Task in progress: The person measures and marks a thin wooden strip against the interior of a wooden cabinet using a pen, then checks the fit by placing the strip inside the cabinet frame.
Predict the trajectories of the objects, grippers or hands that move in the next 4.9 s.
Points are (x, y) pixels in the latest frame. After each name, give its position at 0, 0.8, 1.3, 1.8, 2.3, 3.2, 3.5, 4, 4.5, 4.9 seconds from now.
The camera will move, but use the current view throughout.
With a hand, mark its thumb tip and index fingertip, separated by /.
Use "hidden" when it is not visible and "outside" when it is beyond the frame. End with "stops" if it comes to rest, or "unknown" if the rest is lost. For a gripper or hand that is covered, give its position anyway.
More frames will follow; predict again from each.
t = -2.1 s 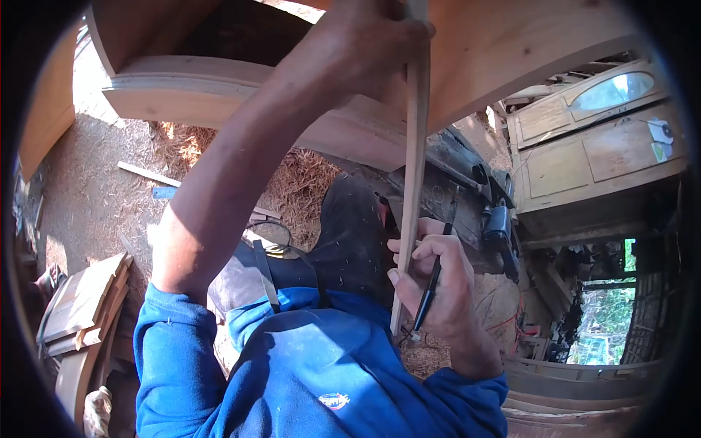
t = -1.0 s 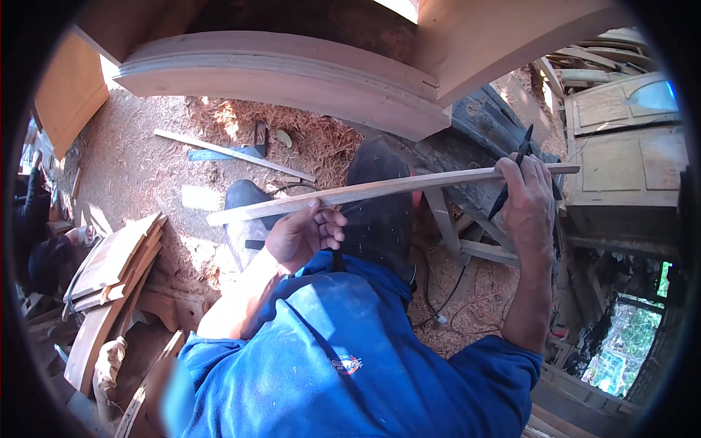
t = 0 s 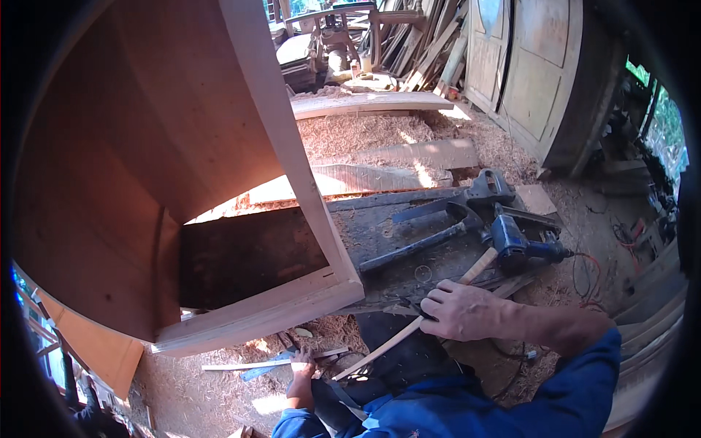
thin wooden strip: (414, 325) (407, 323) (397, 336) stops
thin wooden strip: (278, 362) (346, 367) (246, 432) (236, 363) (220, 345) (162, 376) (153, 373) (249, 309) (208, 332) (216, 331)
black pen: (419, 310) (340, 333) (500, 224) (466, 234) (443, 227) (443, 258) (425, 262) (430, 271) (428, 272) hidden
left hand: (311, 357)/(310, 348) (338, 378)/(318, 357) (288, 377)/(266, 357) (301, 317)/(266, 293) (271, 310)/(245, 296) (197, 336)/(175, 342) (199, 339)/(178, 347) (207, 341)/(170, 348) (240, 332)/(223, 311) (239, 337)/(224, 313)
right hand: (438, 325)/(435, 320) (363, 348)/(362, 340) (483, 254)/(485, 225) (450, 243)/(450, 224) (425, 243)/(426, 222) (422, 265)/(433, 251) (409, 268)/(406, 251) (415, 259)/(411, 246) (409, 288)/(408, 244) (402, 308)/(389, 251)

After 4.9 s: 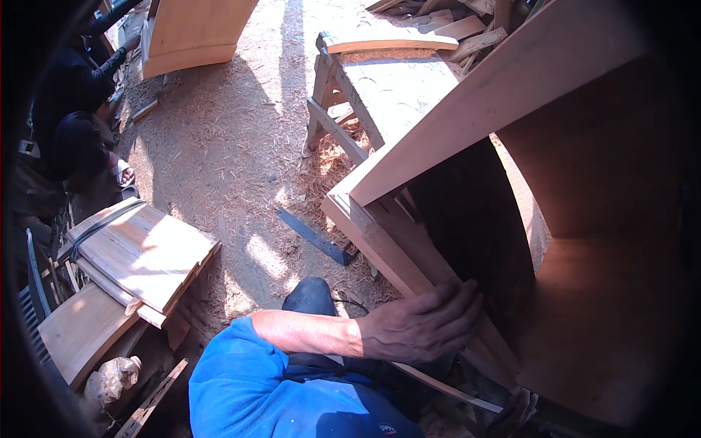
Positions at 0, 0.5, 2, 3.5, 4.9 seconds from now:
thin wooden strip: (438, 296) (462, 287) (482, 363) (474, 364) (475, 357)
black pen: hidden hidden (519, 437) (521, 417) (520, 412)
left hand: (448, 331)/(476, 311) (454, 347)/(476, 324) (447, 341)/(457, 296) (443, 332)/(457, 294) (444, 325)/(459, 287)
right hand: (485, 407)/(524, 387) (528, 403)/(538, 392) (514, 435)/(527, 420) (510, 394)/(521, 390) (507, 394)/(517, 391)

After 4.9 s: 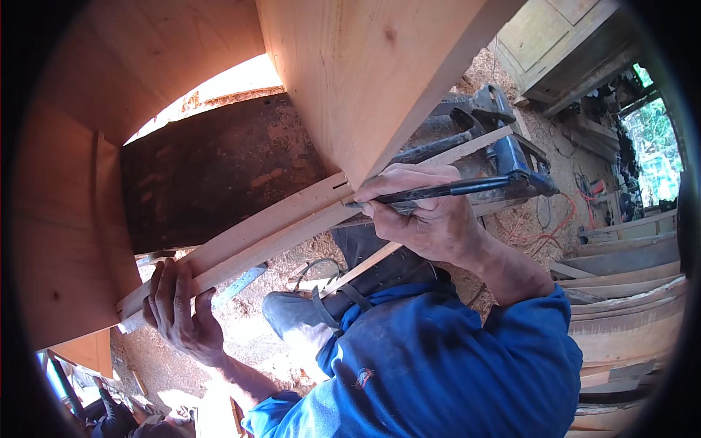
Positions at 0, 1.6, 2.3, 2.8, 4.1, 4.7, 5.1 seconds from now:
thin wooden strip: (392, 247) (392, 247) (427, 252) (435, 249) (468, 202) (448, 197) (452, 192)
thin wooden strip: (318, 222) (353, 181) (397, 146) (273, 57) (449, 157) (442, 152) (433, 146)
left hand: (206, 289)/(180, 262) (290, 317)/(278, 316) (277, 332)/(258, 330) (224, 346)/(209, 344) (418, 286)/(408, 276) (404, 265)/(396, 263) (414, 265)/(402, 258)
right hand: (370, 210)/(366, 197) (581, 373)/(608, 311) (503, 243)/(519, 225) (536, 239)/(557, 219) (486, 217)/(472, 180) (467, 192)/(461, 174) (467, 181)/(460, 168)

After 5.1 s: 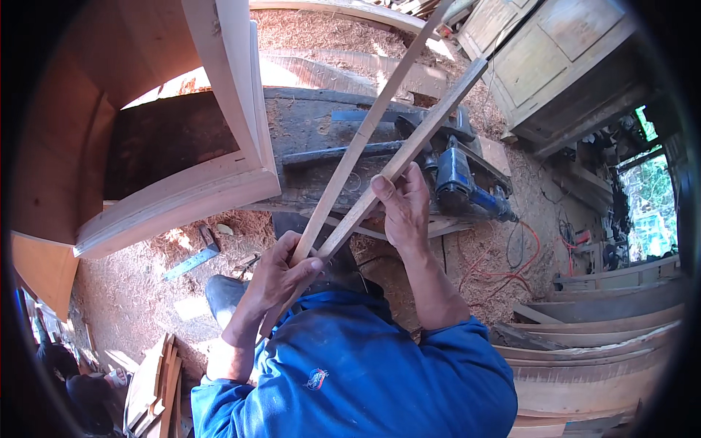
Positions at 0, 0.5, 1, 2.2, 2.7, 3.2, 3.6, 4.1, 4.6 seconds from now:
thin wooden strip: (376, 194) (380, 213) (392, 190) (357, 172) (344, 107) (342, 70) (322, 77) (322, 75) hidden
thin wooden strip: (359, 145) (338, 186) (345, 170) (349, 168) (336, 104) (337, 67) (318, 74) (315, 74) hidden
dark claw hammer: (342, 154) (342, 154) (342, 154) (342, 154) (342, 154) (365, 181) (361, 201) (456, 136) (384, 270)
left hand: (319, 258)/(314, 251) (317, 283)/(309, 260) (312, 278)/(309, 262) (321, 260)/(310, 242) (338, 146)/(319, 112) (338, 99)/(321, 77) (318, 105)/(308, 92) (318, 108)/(306, 101) (328, 105)/(314, 92)
right hand: (380, 178)/(384, 169) (443, 133)/(444, 139) (447, 139)/(439, 125) (382, 117)/(371, 118) (398, 80)/(401, 70) (391, 167)/(376, 162) (397, 175)/(384, 172) (428, 184)/(424, 167) (438, 283)/(415, 272)

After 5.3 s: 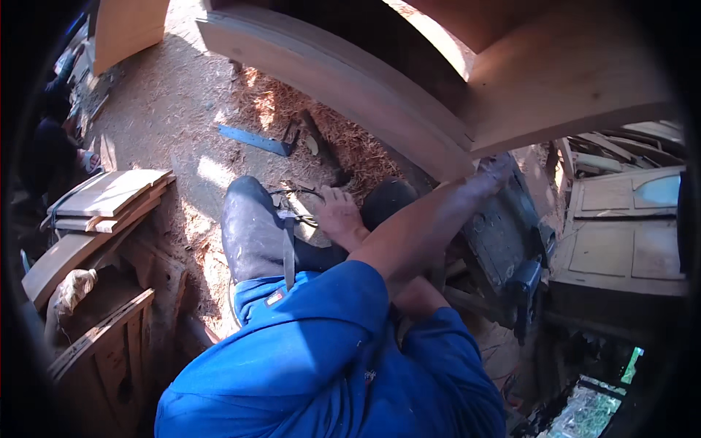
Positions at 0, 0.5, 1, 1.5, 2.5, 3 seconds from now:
thin wooden strip: hidden (506, 131) (499, 123) (508, 125) (509, 127) (516, 150)
thin wooden strip: hidden (504, 126) (498, 118) (506, 120) (507, 121) (514, 145)
hand saw: (545, 220) (545, 220) (540, 217) (538, 194) (557, 231) (556, 216)
left hand: (497, 155)/(490, 139) (493, 146)/(487, 131) (487, 137)/(478, 122) (495, 139)/(488, 125) (495, 140)/(497, 131) (501, 166)/(511, 150)
right hand: (323, 212)/(316, 194) (528, 313)/(537, 305) (539, 252)/(550, 235) (535, 215)/(537, 213) (556, 237)/(561, 223) (546, 231)/(544, 225)

